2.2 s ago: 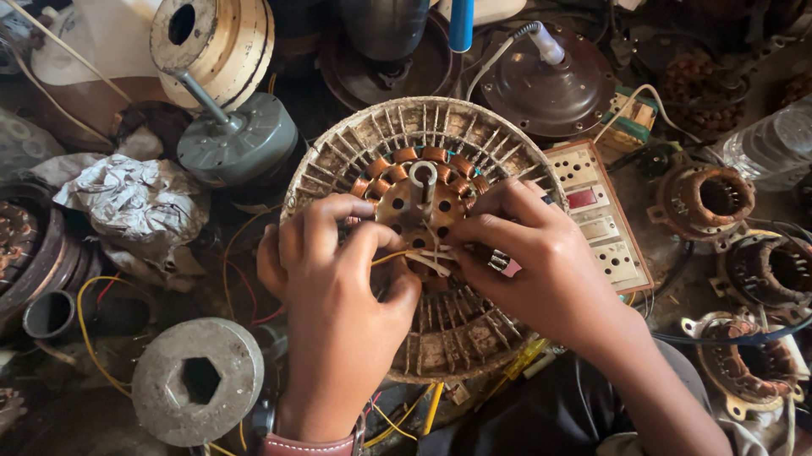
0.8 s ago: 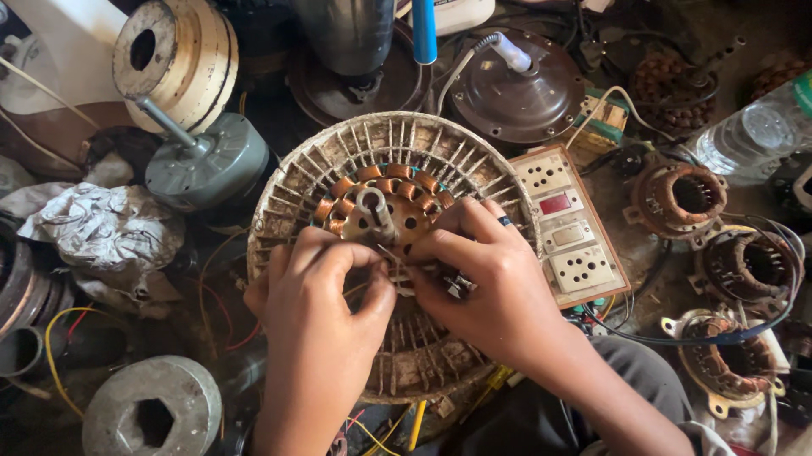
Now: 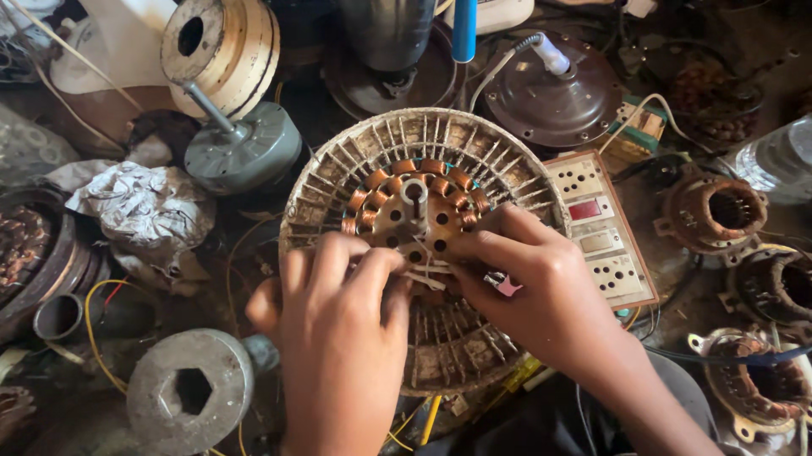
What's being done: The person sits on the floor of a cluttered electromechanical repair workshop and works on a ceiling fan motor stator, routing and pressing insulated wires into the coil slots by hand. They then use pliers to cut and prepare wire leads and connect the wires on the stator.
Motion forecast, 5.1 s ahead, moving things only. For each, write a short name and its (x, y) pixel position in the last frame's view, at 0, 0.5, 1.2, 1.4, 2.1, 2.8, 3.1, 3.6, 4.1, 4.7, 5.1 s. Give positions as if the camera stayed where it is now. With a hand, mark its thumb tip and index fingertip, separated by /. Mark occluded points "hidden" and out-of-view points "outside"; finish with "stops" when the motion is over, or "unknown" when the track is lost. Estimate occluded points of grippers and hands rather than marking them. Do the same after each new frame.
yellow lead wire: (403, 270) (404, 268) (410, 268) (414, 269) (416, 264) (427, 261) (431, 255) (415, 260) (417, 262) (401, 264) (407, 267)
left hand: (408, 285)/(400, 264) (407, 284)/(412, 245) (408, 284)/(417, 248) (404, 283)/(414, 256) (413, 288)/(422, 248) (433, 266)/(427, 246) (442, 258)/(433, 242) (445, 266)/(432, 245) (445, 271)/(440, 253) (425, 285)/(404, 248) (411, 290)/(397, 273)
right hand: (459, 277)/(453, 248) (466, 281)/(458, 250) (485, 294)/(460, 258) (481, 290)/(463, 260) (467, 260)/(450, 228) (463, 249)/(457, 230) (464, 246)/(462, 227) (457, 248)/(457, 230) (466, 237)/(472, 233) (457, 252)/(456, 222) (457, 253)/(461, 234)

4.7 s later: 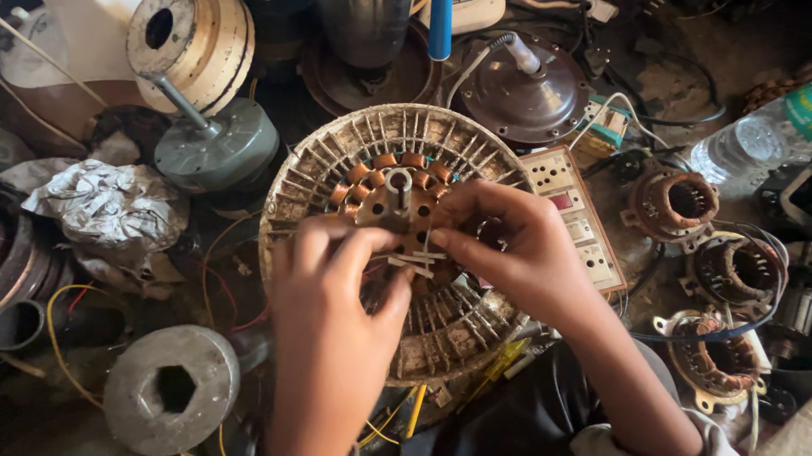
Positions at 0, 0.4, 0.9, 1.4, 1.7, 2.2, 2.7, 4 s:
left hand: (409, 277)/(387, 241) (394, 282)/(381, 266) (408, 265)/(395, 246) (424, 258)/(412, 238) (425, 268)/(413, 245) (426, 274)/(414, 249) (420, 278)/(416, 249) (388, 268)/(390, 234)
right hand: (439, 244)/(437, 215) (438, 246)/(442, 226) (440, 240)/(441, 224) (435, 244)/(439, 227) (435, 241)/(438, 222) (446, 226)/(447, 217) (456, 230)/(450, 220) (457, 263)/(438, 226)

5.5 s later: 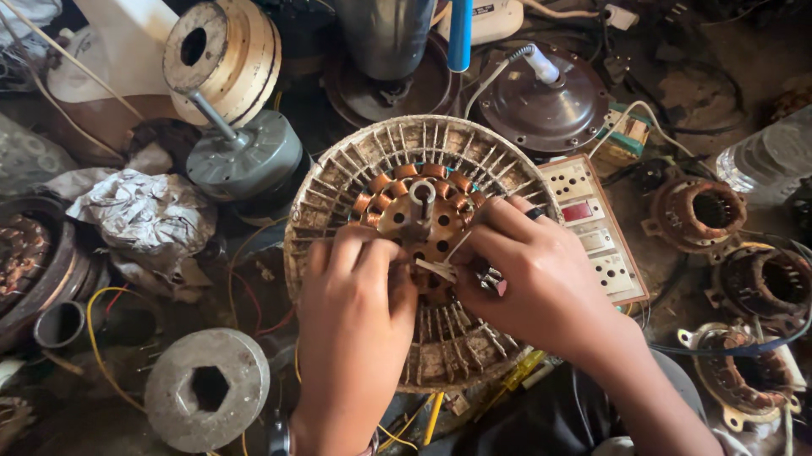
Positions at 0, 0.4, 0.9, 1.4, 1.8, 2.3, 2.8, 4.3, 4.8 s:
yellow lead wire: (409, 261) (410, 262) (402, 265) (410, 264) (407, 265) (406, 263) (408, 265) (430, 265) (430, 264)
left hand: (404, 276)/(389, 257) (411, 281)/(394, 255) (415, 285)/(398, 255) (418, 284)/(398, 256) (420, 287)/(393, 257) (413, 279)/(393, 263) (414, 281)/(392, 264) (441, 276)/(434, 250) (447, 281)/(435, 257)
right hand: (464, 276)/(471, 261) (475, 279)/(477, 259) (471, 281)/(462, 254) (469, 284)/(463, 259) (470, 282)/(461, 259) (477, 271)/(471, 249) (471, 280)/(456, 258) (453, 258)/(444, 234) (457, 246)/(454, 240)

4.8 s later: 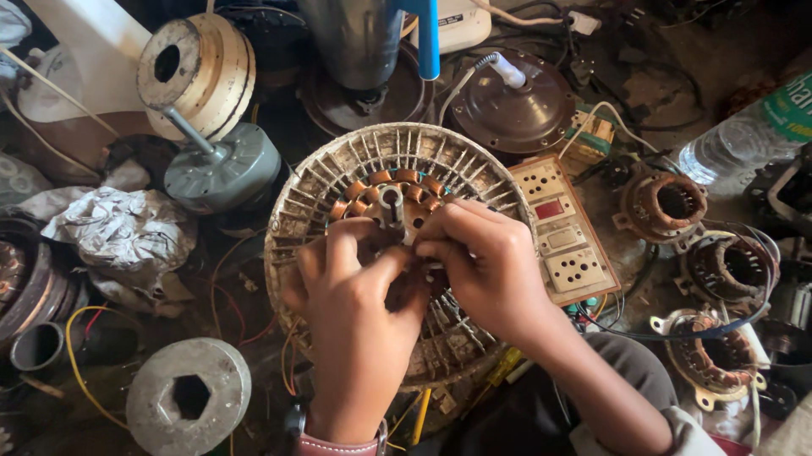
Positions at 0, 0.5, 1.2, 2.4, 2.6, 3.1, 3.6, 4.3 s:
ceiling fan stator with copper coils: (395, 224) (394, 227) (396, 225) (376, 224) (374, 218) (363, 201) (363, 191) (392, 213)
left hand: (425, 282)/(413, 259) (424, 285)/(412, 266) (422, 287)/(409, 259) (417, 295)/(392, 262) (409, 285)/(414, 267) (354, 240)/(348, 235) (364, 229)/(345, 219) (402, 229)/(396, 224)
right hand: (434, 247)/(430, 241) (443, 230)/(438, 230) (431, 261)/(421, 245) (406, 230)/(412, 222) (397, 229)/(401, 217) outside outside (570, 388)/(587, 368)

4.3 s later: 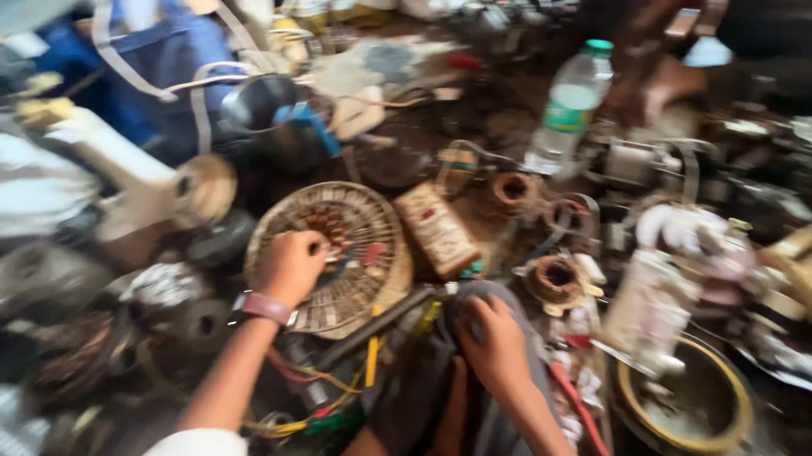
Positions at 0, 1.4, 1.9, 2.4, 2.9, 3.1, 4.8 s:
left hand: (327, 245)/(326, 244) (311, 227)/(317, 227) (166, 356)/(164, 354) outside outside outside outside
right hand: (461, 323)/(467, 307) (331, 263)/(323, 245) (333, 199)/(334, 187) (334, 398)/(337, 399) outside outside unknown

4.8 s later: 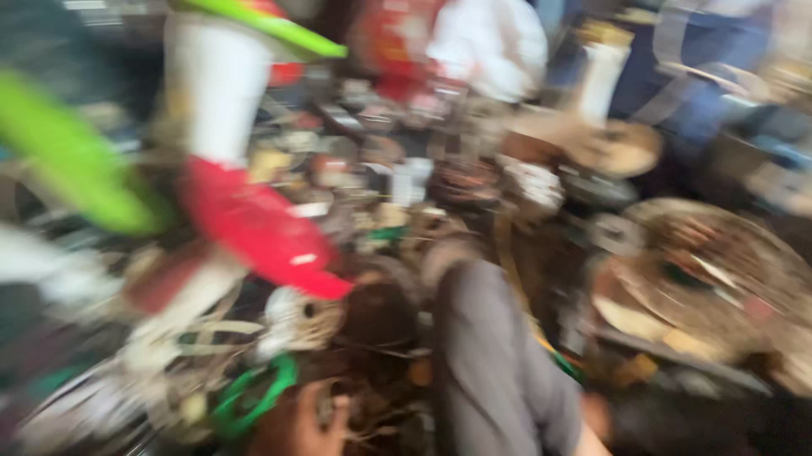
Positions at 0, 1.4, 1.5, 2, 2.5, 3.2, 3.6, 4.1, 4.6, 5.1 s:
red-handled pliers: hidden (761, 432) (755, 439) outside outside (802, 347) (773, 322) (766, 316) (756, 309) (747, 311)
left hand: (345, 383)/(318, 361) (656, 392)/(657, 362) (728, 402)/(731, 354) (746, 406)/(746, 385) (705, 398)/(708, 381) (675, 309)/(678, 289) (733, 261)/(728, 260) (724, 267)/(726, 260) (722, 262)/(723, 257) (721, 259)/(720, 254)

